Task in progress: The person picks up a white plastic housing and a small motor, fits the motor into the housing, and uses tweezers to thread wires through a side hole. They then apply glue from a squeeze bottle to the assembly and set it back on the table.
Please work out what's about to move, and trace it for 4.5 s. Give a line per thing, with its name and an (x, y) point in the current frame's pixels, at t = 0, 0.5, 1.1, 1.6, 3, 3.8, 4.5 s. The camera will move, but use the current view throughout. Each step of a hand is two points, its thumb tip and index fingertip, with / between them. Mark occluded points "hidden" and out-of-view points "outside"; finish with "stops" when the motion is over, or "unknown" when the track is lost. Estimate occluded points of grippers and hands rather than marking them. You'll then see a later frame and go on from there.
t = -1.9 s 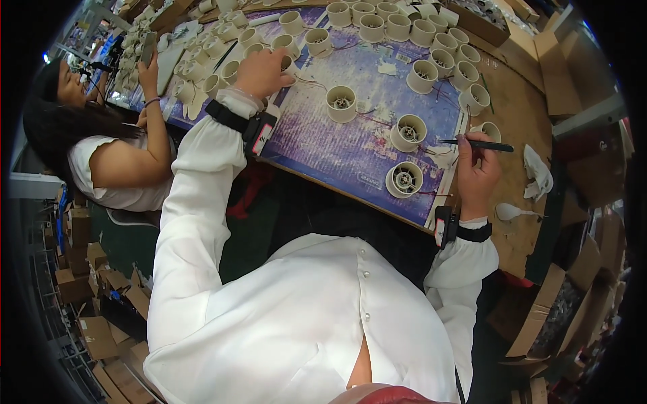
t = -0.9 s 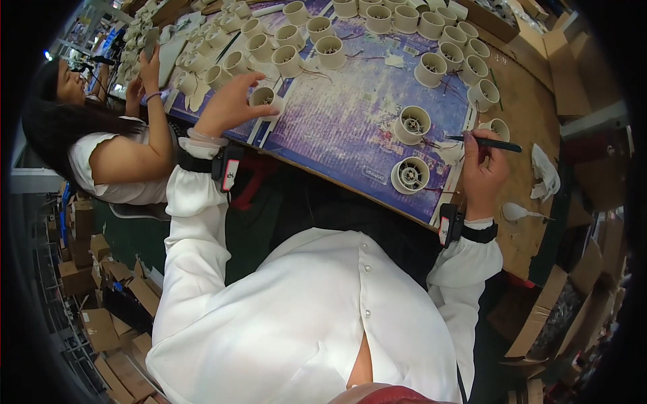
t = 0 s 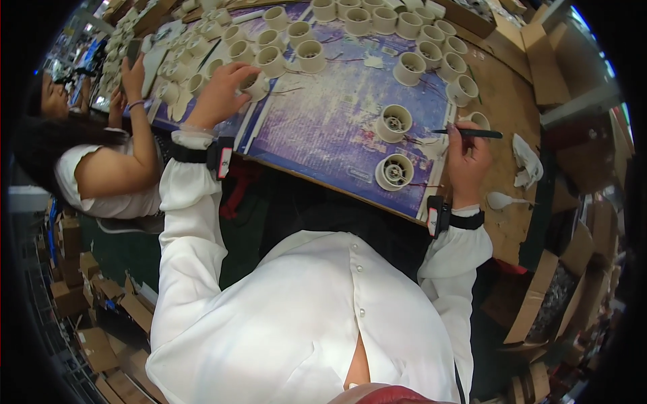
white plastic housing with motor and wires: (409, 68) (409, 68) (328, 90) (312, 140) (320, 146) (321, 142) (319, 138)
dark teal tweezers: (469, 132) (473, 131) (467, 129) (467, 180) (369, 173) (345, 188) (344, 188)
left hand: (242, 97)/(257, 70) (397, 75)/(408, 53) (339, 94)/(341, 80) (317, 156)/(321, 125) (323, 152)/(331, 112) (320, 142)/(332, 109) (325, 156)/(334, 111)
right hand: (450, 127)/(455, 123) (454, 126)/(459, 122) (450, 125)/(456, 121) (433, 174)/(443, 164) (343, 165)/(350, 149) (343, 168)/(340, 160) (341, 172)/(337, 163)

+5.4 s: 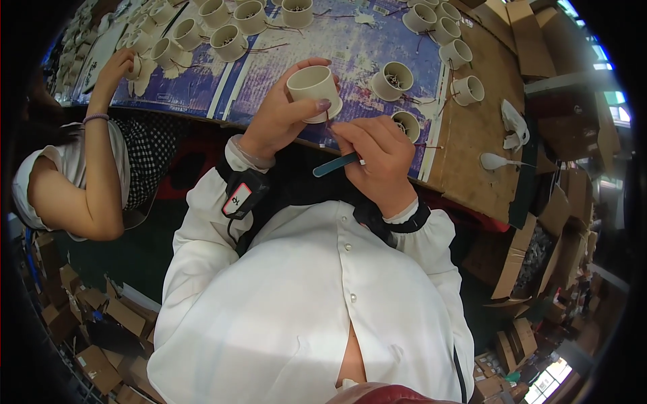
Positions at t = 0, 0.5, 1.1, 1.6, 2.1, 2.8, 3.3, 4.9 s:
white plastic housing with motor and wires: (314, 94) (312, 93) (351, 110) (345, 108) stops
dark teal tweezers: (342, 162) (386, 170) (463, 164) (414, 133) (397, 107) (387, 100) (407, 107) (393, 106)
left hand: (322, 108)/(328, 65) (326, 108)/(318, 72) (352, 127)/(356, 90) (349, 122)/(350, 86) stops
right hand: (344, 135)/(341, 127) (384, 151)/(387, 135) (465, 146)/(459, 129) (382, 122)/(387, 109) (376, 105)/(380, 101) (366, 102)/(370, 97) (382, 105)/(385, 99) (369, 104)/(372, 102)

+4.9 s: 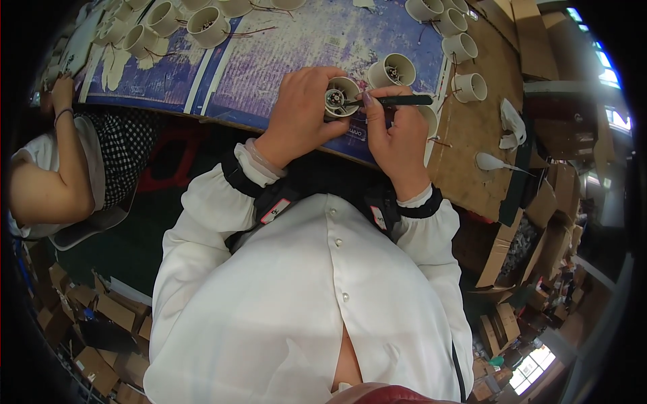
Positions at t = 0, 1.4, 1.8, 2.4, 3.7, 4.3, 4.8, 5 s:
white plastic housing with motor and wires: (341, 97) (342, 99) (341, 98) (340, 98) (304, 80) (319, 85) stops
dark teal tweezers: (391, 101) (389, 111) (386, 109) (383, 113) (462, 119) stops
white glue squeeze bottle: (489, 162) (489, 162) (489, 162) (489, 162) (487, 159) (473, 165) (424, 158) (423, 157)
left hand: (341, 116)/(344, 76) (341, 119)/(341, 77) (341, 119)/(341, 76) (341, 119)/(339, 77) (323, 88)/(301, 55) (332, 100)/(315, 56) (331, 107)/(316, 59) (331, 108)/(315, 59)
right hand: (366, 99)/(369, 96) (365, 108)/(368, 102) (362, 108)/(366, 101) (359, 112)/(363, 106) (481, 165)/(496, 169) (469, 170)/(471, 155) (422, 162)/(420, 148) (417, 159)/(422, 148)

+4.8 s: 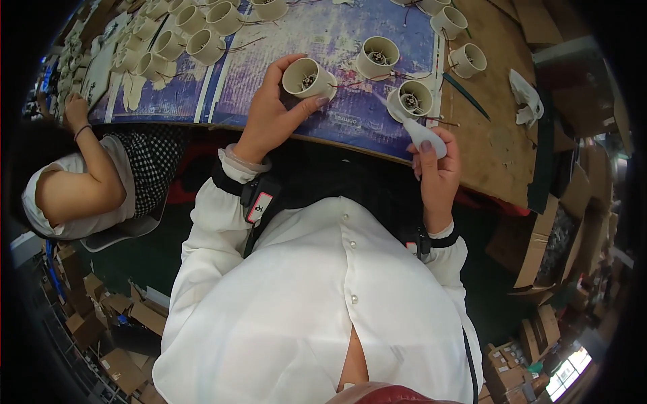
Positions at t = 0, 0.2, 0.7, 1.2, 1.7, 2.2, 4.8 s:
white plastic housing with motor and wires: (308, 81) (307, 81) (308, 83) (311, 86) (322, 93) stops
white glue squeeze bottle: (425, 138) (423, 138) (413, 129) (411, 130) (413, 132) stops
left hand: (322, 101)/(302, 59) (321, 101)/(301, 59) (321, 106)/(302, 60) (328, 109)/(306, 64) (334, 115)/(318, 69) (339, 117)/(320, 70) (340, 117)/(321, 71)
right hand: (424, 144)/(422, 131) (420, 142)/(425, 130) (411, 133)/(418, 122) (409, 135)/(417, 124) (415, 137)/(423, 125) (416, 145)/(429, 129) (417, 146)/(430, 130)

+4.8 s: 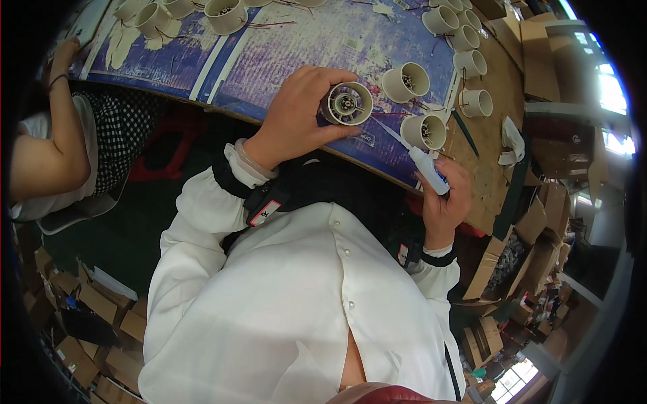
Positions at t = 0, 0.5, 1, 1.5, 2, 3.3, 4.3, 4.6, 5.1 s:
white plastic housing with motor and wires: (348, 104) (348, 104) (349, 103) (348, 105) (348, 105) (343, 101) (298, 50) stops
white plastic housing with motor and wires: (406, 82) (406, 82) (406, 82) (406, 82) (406, 82) (406, 82) (396, 74) (379, 82) (367, 86)
white glue squeeze bottle: (429, 170) (428, 170) (427, 171) (427, 171) (428, 173) (455, 171) (462, 178) (456, 174) (445, 168)
left hand: (355, 131)/(354, 81) (355, 131)/(354, 81) (356, 131)/(354, 80) (355, 130)/(355, 83) (354, 130)/(356, 82) (352, 128)/(349, 79) (395, 95)/(402, 46) (380, 101)/(377, 42) (370, 107)/(362, 44)

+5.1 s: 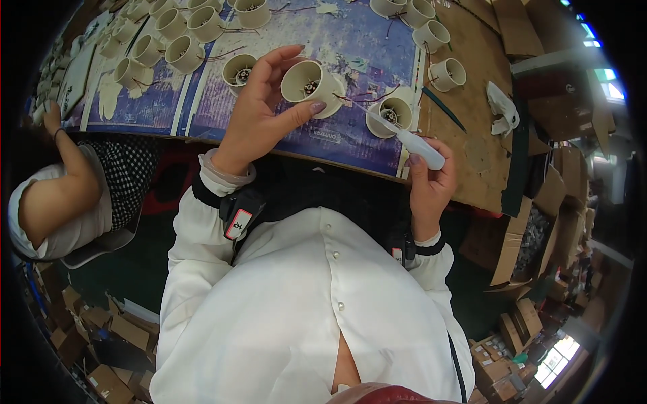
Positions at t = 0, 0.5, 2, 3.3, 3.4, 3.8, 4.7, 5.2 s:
white plastic housing with motor and wires: (310, 88) (313, 89) hidden (284, 79) stops
white plastic housing with motor and wires: (389, 116) (389, 116) (389, 116) (385, 107) (378, 104) (364, 105) (361, 105) (364, 110)
white glue squeeze bottle: (422, 149) (419, 151) (421, 157) (459, 177) (458, 177) (444, 171) stops
right hand: (409, 157)/(422, 141) (408, 157)/(422, 142) (412, 161)/(427, 149) (458, 181)/(458, 167) (457, 182)/(458, 168) (434, 176)/(446, 164) stops

